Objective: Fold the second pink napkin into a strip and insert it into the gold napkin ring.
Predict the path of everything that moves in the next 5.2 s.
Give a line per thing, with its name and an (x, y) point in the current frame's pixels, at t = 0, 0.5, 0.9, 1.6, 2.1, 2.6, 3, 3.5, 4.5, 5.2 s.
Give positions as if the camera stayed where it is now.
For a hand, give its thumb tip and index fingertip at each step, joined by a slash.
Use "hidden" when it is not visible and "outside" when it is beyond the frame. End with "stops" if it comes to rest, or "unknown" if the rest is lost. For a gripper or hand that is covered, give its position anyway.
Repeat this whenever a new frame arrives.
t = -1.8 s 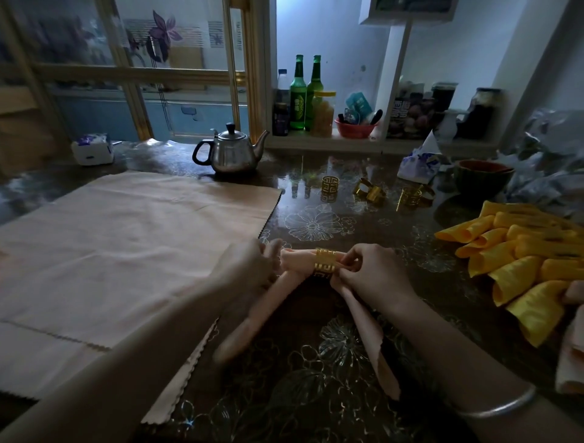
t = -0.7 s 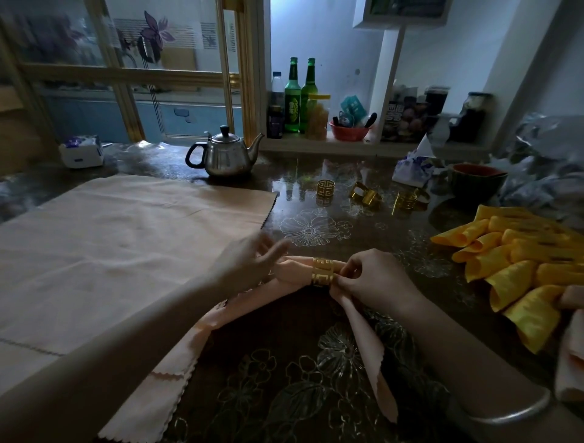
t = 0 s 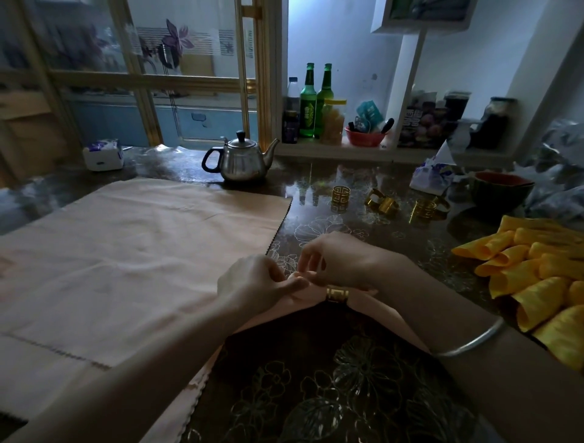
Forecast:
pink cloth napkin: (315, 294) (310, 295) (315, 300) (322, 298) (329, 292) (332, 291) (344, 289) outside outside outside
gold napkin ring: (337, 293) (333, 296) (339, 302) (340, 294) (347, 286) (348, 281) (356, 282) (546, 299) outside hidden
left hand: (307, 276)/(282, 285) (304, 287)/(291, 287) (312, 298)/(296, 295) (311, 287)/(292, 267) (320, 304)/(309, 309) (323, 274)/(306, 285) (350, 296)/(332, 273) (550, 310)/(512, 305) outside (337, 295)/(341, 291)
right hand: (304, 277)/(298, 269) (304, 261)/(304, 263) (292, 254)/(307, 275) (371, 287)/(384, 291) (357, 292)/(369, 292) (360, 287)/(372, 285) (373, 293)/(395, 282) (574, 305)/outside outside (380, 297)/(374, 283)

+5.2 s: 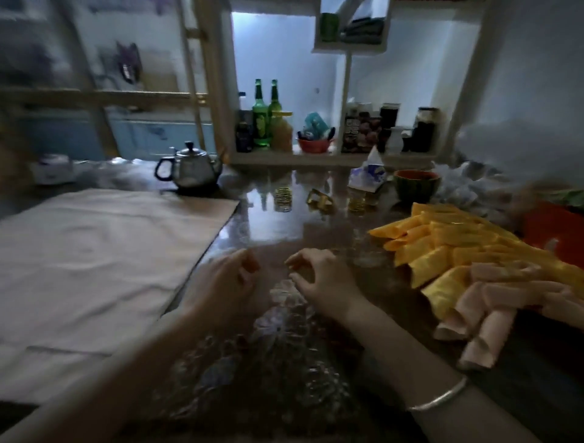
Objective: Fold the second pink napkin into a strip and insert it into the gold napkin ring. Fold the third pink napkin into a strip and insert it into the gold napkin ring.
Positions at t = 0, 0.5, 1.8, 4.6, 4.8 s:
pink cloth napkin: (100, 256) (100, 256) (168, 267) (233, 281) (224, 281)
left hand: (254, 275)/(257, 271) (87, 352)/(98, 327) (142, 288)/(145, 298) (135, 257)/(127, 243) (191, 299)/(196, 272)
right hand: (291, 273)/(286, 263) (126, 344)/(115, 321) (266, 288)/(266, 293) (303, 257)/(315, 250) (216, 303)/(228, 275)

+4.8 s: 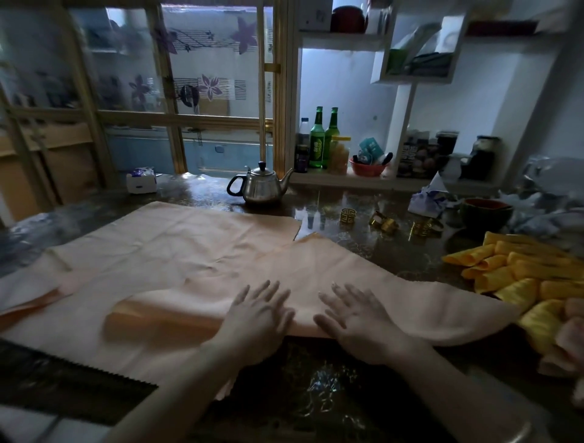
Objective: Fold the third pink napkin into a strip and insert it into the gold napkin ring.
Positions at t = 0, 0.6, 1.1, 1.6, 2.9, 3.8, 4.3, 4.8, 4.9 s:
pink cloth napkin: (308, 292) (295, 294) (297, 294) (327, 296) (310, 300) (307, 293) (304, 290) (304, 296) (303, 297)
left hand: (293, 306)/(291, 281) (253, 308)/(253, 276) (272, 288)/(271, 257) (307, 310)/(299, 280) (291, 257)/(291, 252) (298, 237)/(298, 236) (298, 231)/(300, 229) (299, 240)/(300, 242) (303, 238)/(300, 240)
right hand: (316, 312)/(319, 287) (303, 318)/(309, 287) (301, 316)/(307, 286) (416, 321)/(436, 299) (338, 262)/(344, 258) (315, 240)/(317, 241) (316, 235)/(314, 233) (314, 239)/(313, 242) (311, 240)/(313, 241)

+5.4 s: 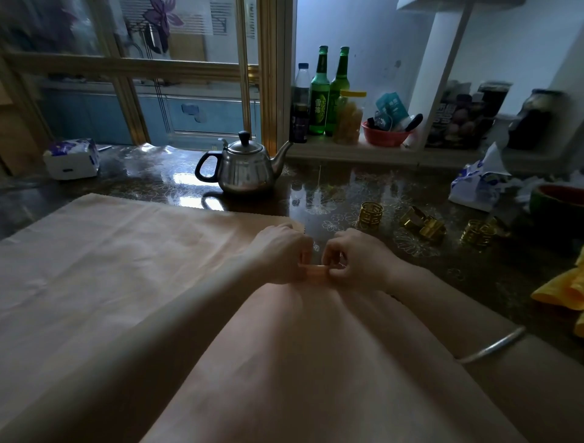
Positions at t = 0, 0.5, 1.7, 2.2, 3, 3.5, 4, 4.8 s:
pink cloth napkin: (315, 361) (316, 373) (314, 386) (312, 394) (309, 413) (306, 409) (304, 415) (298, 424)
left hand: (310, 267)/(311, 258) (306, 277)/(311, 276) (305, 285)/(305, 283) (300, 289)/(302, 282) (296, 303)/(298, 294) (288, 309)/(290, 300) (296, 327)/(288, 319) (268, 351)/(273, 345)
right hand: (325, 267)/(323, 264) (318, 274)/(321, 273) (323, 289)/(324, 286) (327, 290)/(321, 287) (325, 307)/(322, 303) (319, 318)/(315, 306) (312, 326)/(317, 320) (310, 355)/(316, 347)

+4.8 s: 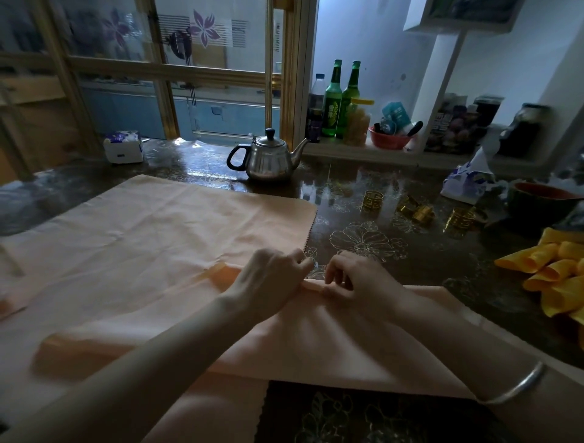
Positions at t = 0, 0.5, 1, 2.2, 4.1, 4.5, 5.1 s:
pink cloth napkin: (312, 332) (315, 333) (316, 336) (311, 343) (310, 358) (308, 356) (315, 374)
left hand: (290, 285)/(296, 279) (298, 284)/(303, 276) (302, 292)/(295, 281) (290, 306)/(297, 296) unknown
right hand: (322, 288)/(326, 281) (327, 282)/(323, 277) (329, 298)/(327, 291) (324, 314)/(326, 307) (335, 360)/(338, 345) (348, 358)/(338, 343) (364, 376)/(356, 363)

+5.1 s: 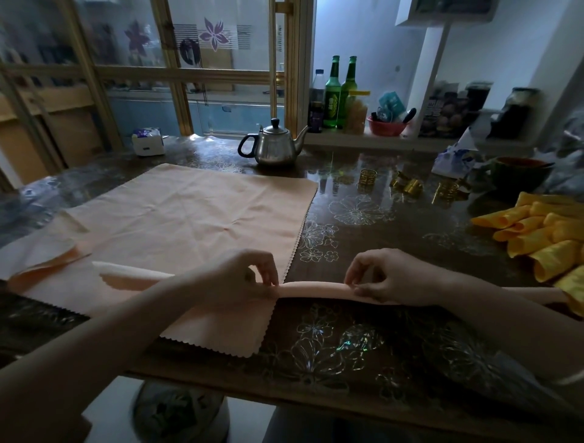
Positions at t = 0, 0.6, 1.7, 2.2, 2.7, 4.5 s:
pink cloth napkin: (312, 290) (317, 295) (325, 189) (354, 232) (353, 248) (385, 261)
left hand: (275, 293)/(278, 286) (265, 292)/(265, 282) (327, 158)/(325, 164) (346, 216)/(349, 218) (349, 250)/(349, 243) (379, 255)/(378, 244)
right hand: (350, 291)/(344, 283) (361, 306)/(358, 293) (348, 166)/(344, 177) (361, 222)/(358, 227) (362, 230)/(361, 235) (419, 213)/(432, 193)

